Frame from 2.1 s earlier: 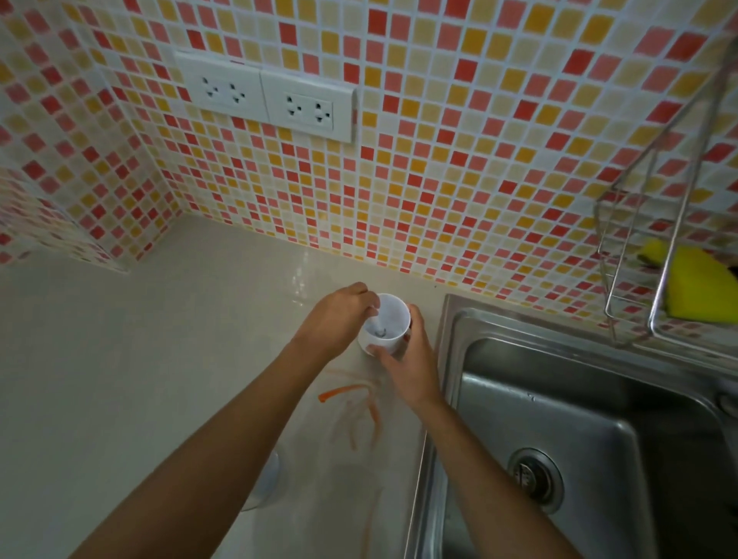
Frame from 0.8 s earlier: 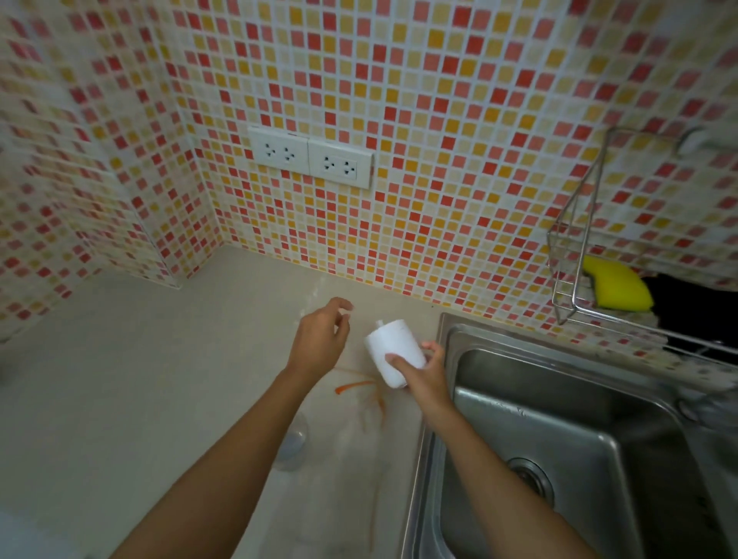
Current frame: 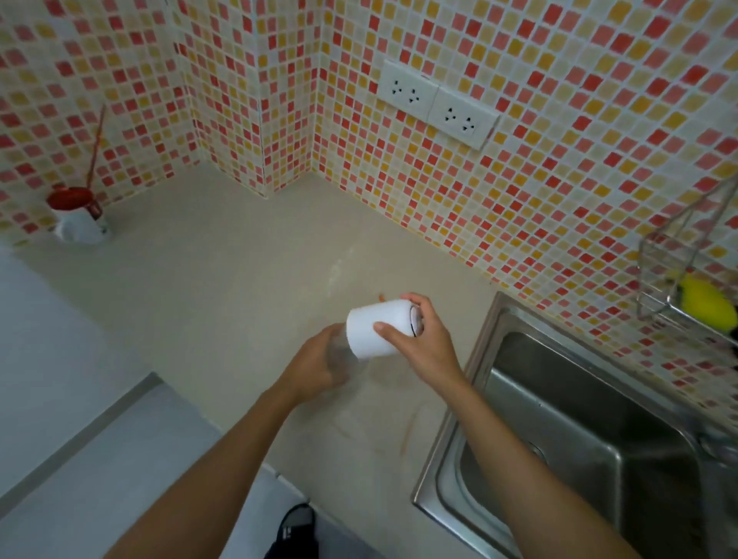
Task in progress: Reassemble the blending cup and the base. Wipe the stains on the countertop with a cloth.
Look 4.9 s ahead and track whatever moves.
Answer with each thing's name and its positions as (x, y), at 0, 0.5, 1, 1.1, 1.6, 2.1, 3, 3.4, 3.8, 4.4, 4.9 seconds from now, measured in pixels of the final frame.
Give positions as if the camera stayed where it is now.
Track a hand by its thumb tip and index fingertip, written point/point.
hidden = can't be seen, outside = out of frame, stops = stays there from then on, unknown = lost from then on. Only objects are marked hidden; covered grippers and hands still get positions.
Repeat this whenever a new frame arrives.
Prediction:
white blender base: (383, 328) (352, 336) (348, 340) (355, 341) (357, 340) (356, 341) (349, 341) stops
left hand: (353, 377)/(351, 332) (354, 377)/(341, 335) (351, 377)/(341, 332) (353, 374)/(343, 324) (353, 370)/(346, 327) (331, 362)/(337, 327) (684, 385)/(707, 342) outside outside outside outside
right hand: (377, 326)/(400, 299) (343, 346)/(354, 296) (330, 361)/(353, 299) (333, 367)/(373, 304) (337, 362)/(366, 316) (354, 371)/(389, 312) (691, 441)/(722, 399) outside outside outside outside

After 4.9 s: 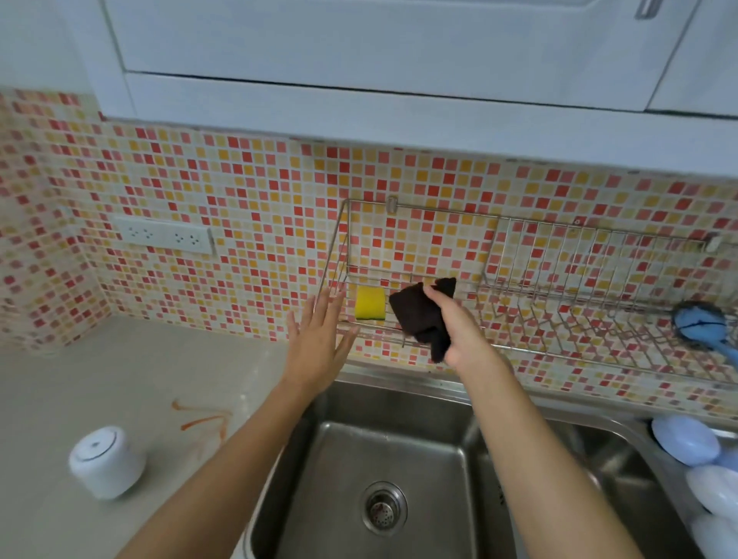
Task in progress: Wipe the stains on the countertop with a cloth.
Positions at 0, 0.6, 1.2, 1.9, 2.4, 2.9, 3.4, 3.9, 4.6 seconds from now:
white blender base: (107, 462) (107, 462) (111, 459) (113, 443) (64, 423) (45, 432) (62, 430) (99, 412) (55, 421)
black cloth: (423, 315) (240, 411) (172, 488) (158, 488) (115, 532) (126, 479) (202, 392) (202, 398) (180, 410)
left hand: (360, 326)/(341, 289) (173, 390)/(147, 360) (122, 482)/(87, 448) (123, 460)/(90, 428) (82, 434)/(34, 413) (67, 441)/(18, 425) (82, 443)/(36, 419) (113, 425)/(73, 403) (74, 431)/(28, 415)
right hand: (419, 285)/(414, 294) (252, 401)/(252, 389) (171, 504)/(193, 483) (155, 497)/(165, 467) (91, 551)/(106, 515) (116, 491)/(131, 461) (206, 391)/(217, 376) (206, 401)/(216, 384) (206, 400)/(204, 395)

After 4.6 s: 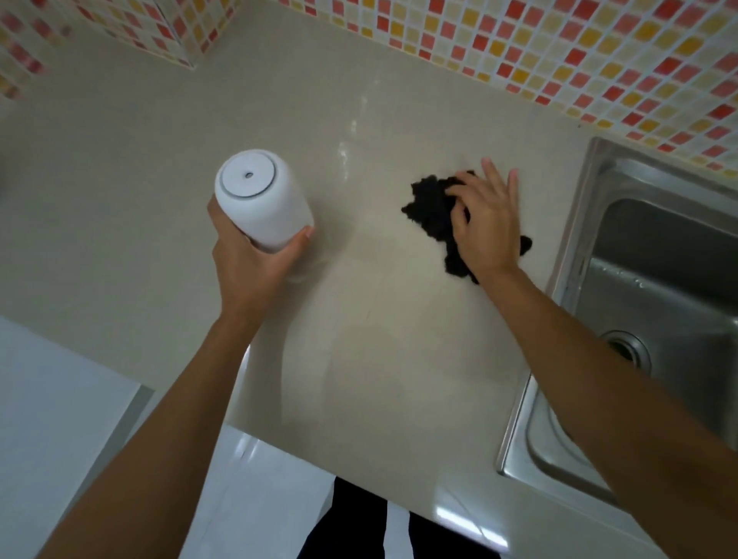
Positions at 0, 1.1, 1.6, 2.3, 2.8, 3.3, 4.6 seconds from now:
white blender base: (263, 198) (220, 151) (205, 167) (206, 198) (318, 178) (353, 141) (351, 114)
black cloth: (455, 221) (446, 205) (436, 235) (478, 188) (504, 218) (485, 334) (545, 195)
left hand: (309, 228)/(229, 185) (283, 189)/(184, 139) (275, 205)/(175, 151) (276, 230)/(171, 176) (364, 216)/(273, 156) (391, 187)/(307, 122) (386, 166)/(305, 104)
right hand: (464, 202)/(452, 191) (418, 198)/(430, 167) (414, 235)/(414, 200) (443, 183)/(449, 155) (471, 212)/(475, 183) (454, 323)/(462, 288) (511, 184)/(531, 157)

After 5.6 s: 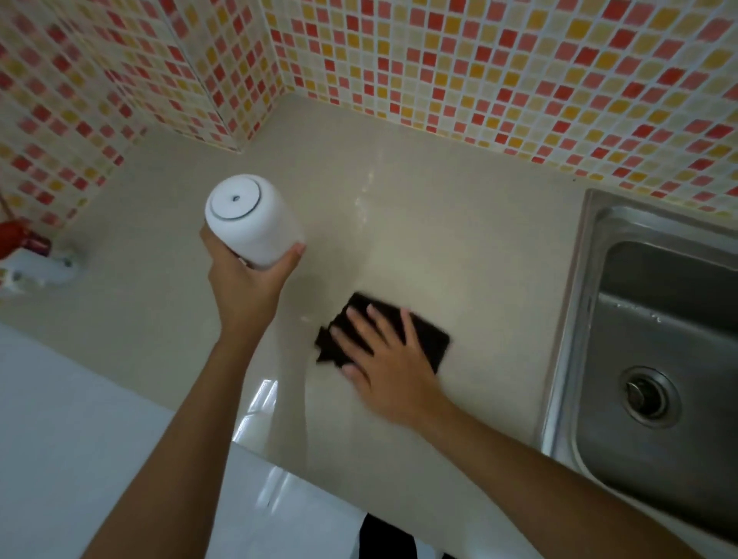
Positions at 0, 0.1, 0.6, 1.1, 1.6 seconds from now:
white blender base: (251, 219) (263, 220) (317, 246) (405, 254) (482, 285)
black cloth: (383, 338) (379, 347) (494, 284) (505, 361) (612, 356)
left hand: (301, 244)/(222, 206) (308, 245)/(231, 207) (357, 275)/(287, 232) (442, 292)/(380, 228) (505, 329)/(470, 258)
right hand: (349, 362)/(342, 326) (345, 372)/(337, 335) (445, 279)/(473, 252) (486, 376)/(477, 345) (615, 335)/(609, 328)

